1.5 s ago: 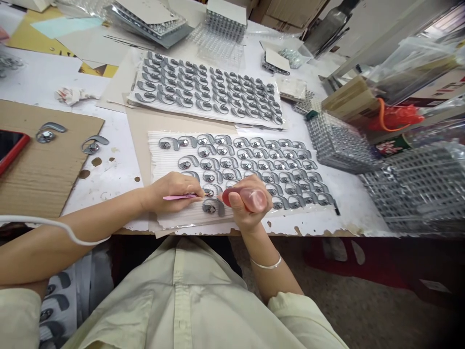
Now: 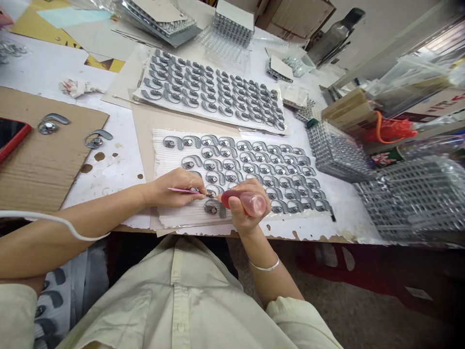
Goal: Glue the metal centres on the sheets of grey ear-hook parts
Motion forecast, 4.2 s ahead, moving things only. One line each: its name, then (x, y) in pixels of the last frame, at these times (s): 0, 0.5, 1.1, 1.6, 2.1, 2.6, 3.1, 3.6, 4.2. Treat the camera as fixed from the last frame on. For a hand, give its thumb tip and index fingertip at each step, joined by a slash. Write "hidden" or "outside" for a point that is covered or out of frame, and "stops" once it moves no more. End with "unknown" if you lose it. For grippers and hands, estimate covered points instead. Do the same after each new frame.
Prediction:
red glue squeeze bottle: (243, 202) (251, 200) (320, 143) (285, 149) (256, 167) (246, 169) stops
thin pink pick tool: (187, 191) (186, 190) (181, 156) (198, 197) (199, 203) stops
left hand: (204, 196)/(204, 198) (204, 196)/(205, 198) (204, 164)/(202, 161) (213, 186)/(220, 183) (211, 188)/(214, 187) (210, 189)/(208, 191) stops
right hand: (229, 197)/(234, 194) (243, 194)/(243, 193) (327, 123)/(313, 132) (283, 144)/(274, 143) (248, 164)/(247, 162) (235, 168)/(236, 165) stops

